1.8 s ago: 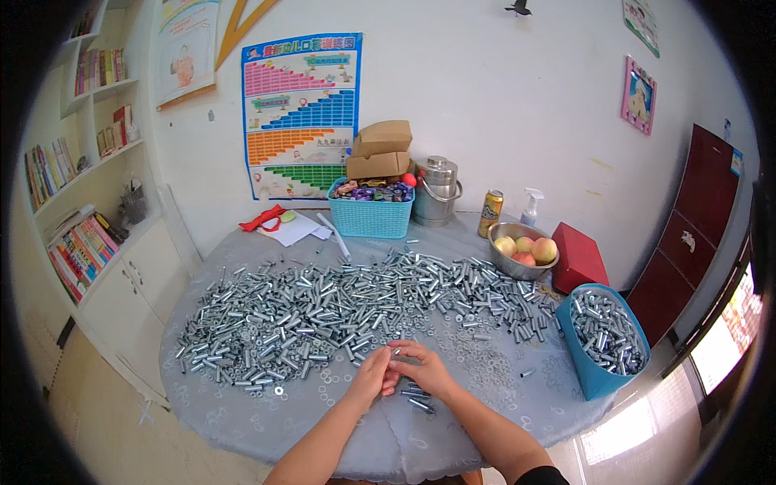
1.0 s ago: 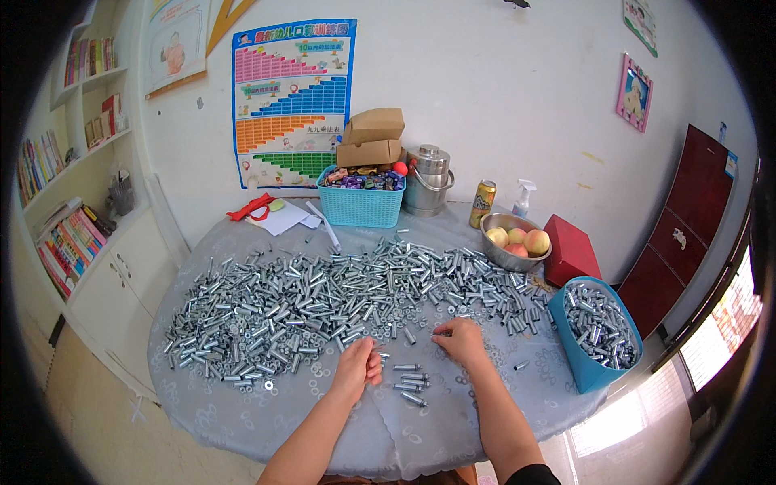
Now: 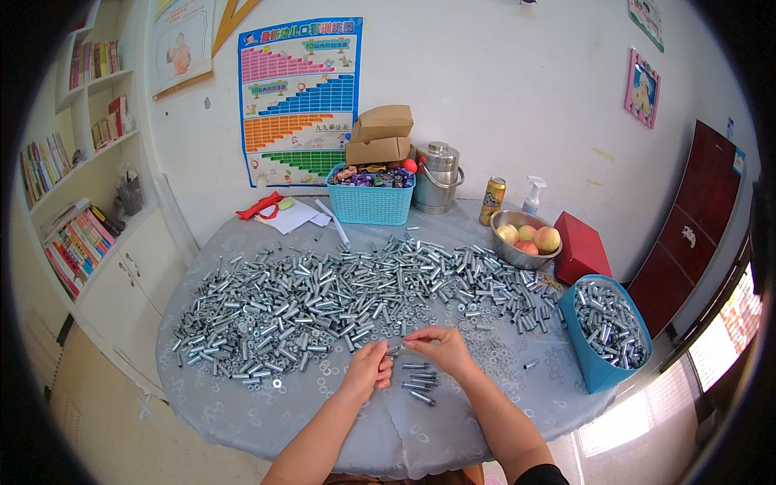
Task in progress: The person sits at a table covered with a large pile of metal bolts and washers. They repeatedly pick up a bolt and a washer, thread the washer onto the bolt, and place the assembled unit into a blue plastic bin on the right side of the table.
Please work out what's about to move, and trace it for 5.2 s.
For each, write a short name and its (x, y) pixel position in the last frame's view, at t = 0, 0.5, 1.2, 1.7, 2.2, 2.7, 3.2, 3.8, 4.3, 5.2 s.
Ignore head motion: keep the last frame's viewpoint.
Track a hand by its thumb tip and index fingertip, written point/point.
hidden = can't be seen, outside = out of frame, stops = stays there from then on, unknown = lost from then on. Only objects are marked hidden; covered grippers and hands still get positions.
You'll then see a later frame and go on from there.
metal sleeve bolt: (395, 349) (392, 353) (375, 330) (385, 335) (391, 336) (396, 341) (397, 344) (394, 342) (390, 340) (393, 381)
left hand: (385, 341)/(387, 353) (386, 343)/(391, 355) (366, 332)/(373, 330) (376, 336)/(382, 336) (379, 339)/(385, 341) (384, 340)/(387, 349) (382, 339)/(391, 351) (380, 339)/(384, 349) (378, 338)/(381, 350) (330, 340)/(330, 333)
right hand: (409, 346)/(408, 340) (406, 347)/(405, 339) (414, 335)/(412, 323) (410, 348)/(410, 338) (411, 348)/(411, 340) (410, 342)/(406, 331) (414, 341)/(407, 331) (418, 330)/(410, 342) (416, 334)/(409, 344) (410, 349)/(408, 344)

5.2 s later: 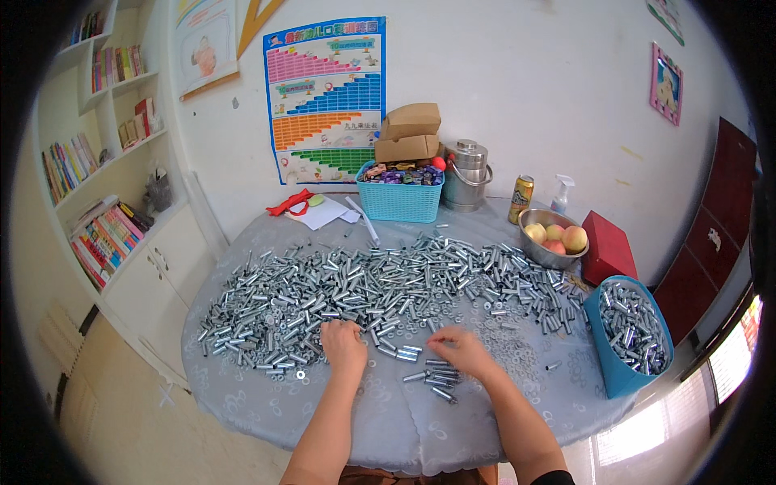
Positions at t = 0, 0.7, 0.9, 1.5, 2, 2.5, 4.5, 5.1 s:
metal sleeve bolt: hidden (442, 331) (444, 326) (422, 335) (409, 336) (399, 331) (422, 341) (419, 342)
left hand: (355, 335)/(356, 328) (365, 332)/(360, 329) (371, 321)/(365, 320) (403, 331)/(403, 334) (413, 334)/(418, 332) (402, 327)/(408, 330) (409, 337)/(410, 343) (408, 337)/(410, 345)
right hand: (433, 346)/(432, 341) (444, 339)/(444, 325) (450, 332)/(451, 318) (431, 340)/(429, 322) (422, 350)/(420, 332) (445, 341)/(449, 334) (450, 337)/(452, 334) (436, 334)/(435, 331)

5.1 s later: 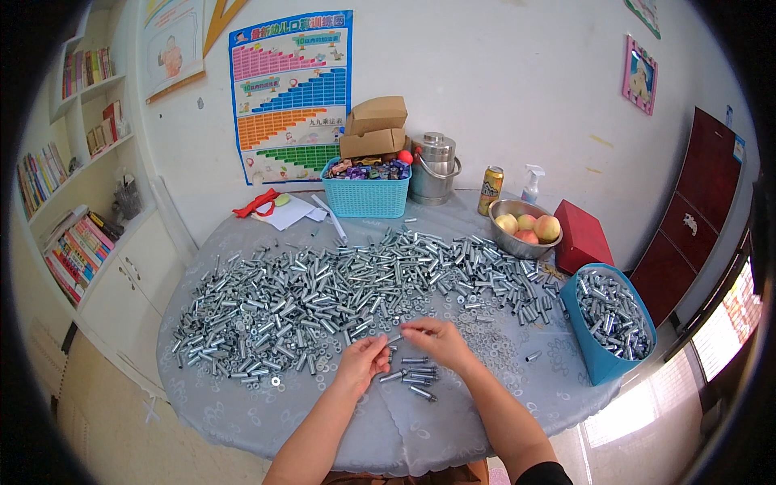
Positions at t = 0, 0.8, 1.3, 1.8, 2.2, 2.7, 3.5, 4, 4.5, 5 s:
metal sleeve bolt: (394, 339) (386, 335) (392, 336) (392, 339) (388, 333) (386, 334) (429, 343) hidden hidden hidden
metal sleeve bolt: hidden hidden hidden hidden hidden hidden hidden hidden (316, 322) (383, 329)
left hand: (382, 335)/(385, 344) (376, 331)/(380, 341) (378, 332)/(382, 344) (380, 333)/(383, 346) (373, 330)/(377, 343) (374, 330)/(377, 341) (363, 330)/(362, 329) (318, 340)/(310, 336) (320, 324)/(315, 324) (374, 328)/(380, 333)
right hand: (411, 331)/(409, 328) (423, 327)/(424, 319) (409, 335)/(404, 325) (407, 336)/(406, 332) (410, 331)/(405, 337) (413, 326)/(404, 338) (429, 341)/(428, 338) (397, 355)/(401, 350) (396, 349)/(396, 341) (407, 330)/(403, 315)

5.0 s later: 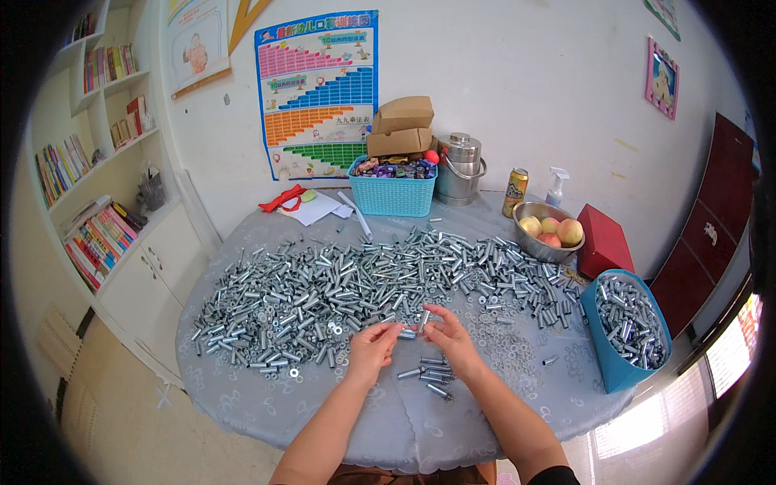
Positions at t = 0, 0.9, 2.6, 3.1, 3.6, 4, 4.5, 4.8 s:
metal sleeve bolt: (404, 326) (404, 340) (419, 336) (412, 334) (407, 331) (409, 331) stops
left hand: (396, 324)/(400, 330) (400, 328)/(407, 332) (406, 336)/(411, 341) (401, 334)/(405, 340) stops
right hand: (428, 328)/(424, 313) (409, 345)/(407, 339) (438, 332)/(436, 327) (429, 332)/(426, 328) (465, 318)/(465, 312) (445, 325)/(446, 316) (433, 334)/(430, 321) (432, 335)/(429, 325)

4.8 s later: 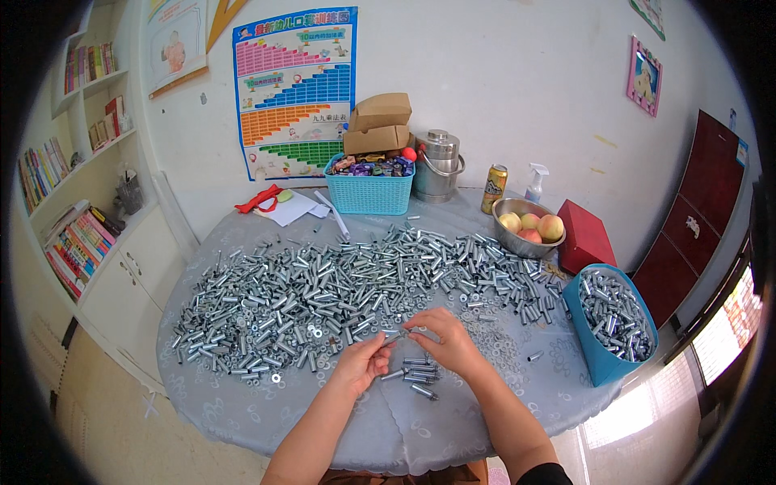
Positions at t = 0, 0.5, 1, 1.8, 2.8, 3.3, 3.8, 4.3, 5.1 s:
metal sleeve bolt: (394, 337) (393, 334) (390, 334) (406, 354) stops
metal sleeve bolt: hidden hidden hidden hidden hidden (427, 283) (433, 287) (409, 317) (393, 343)
left hand: (381, 333)/(390, 344) (380, 332)/(385, 342) (376, 330)/(382, 340) (332, 317)/(333, 314) (354, 320)/(351, 316) (358, 321)/(355, 316) (371, 323)/(366, 315) (377, 325)/(374, 314) (395, 336)/(387, 314)
right hand: (414, 336)/(410, 325) (418, 326)/(410, 335) (418, 324)/(409, 336) (408, 353)/(407, 347) (432, 317)/(430, 309) (423, 288)/(427, 287) (431, 290)/(435, 284) (417, 320)/(416, 314) (436, 314)/(437, 309)

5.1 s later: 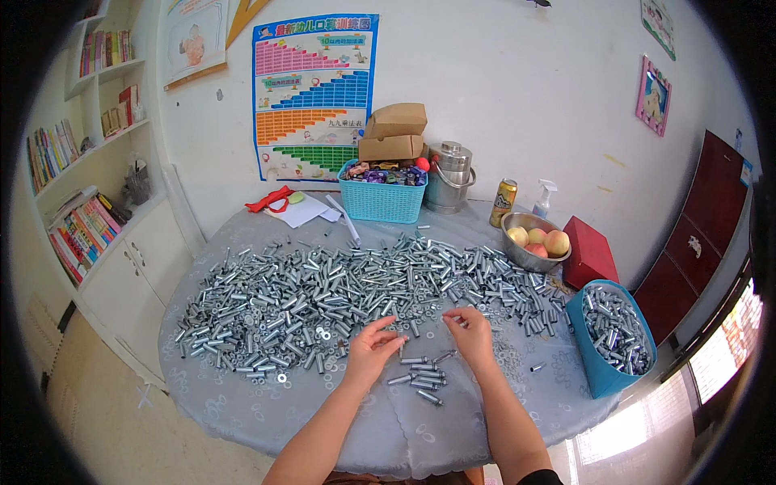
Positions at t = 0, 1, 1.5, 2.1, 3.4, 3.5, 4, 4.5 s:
metal sleeve bolt: (401, 348) (399, 341) (396, 336) stops
left hand: (403, 341)/(396, 320) (397, 339)/(396, 324) (388, 336)/(386, 333) stops
right hand: (444, 321)/(445, 317) (451, 337)/(457, 329) (433, 334)/(437, 330) (412, 336)/(413, 329) (466, 312)/(466, 306) (474, 315)/(474, 309) (436, 327)/(440, 316) (432, 332)/(437, 322)

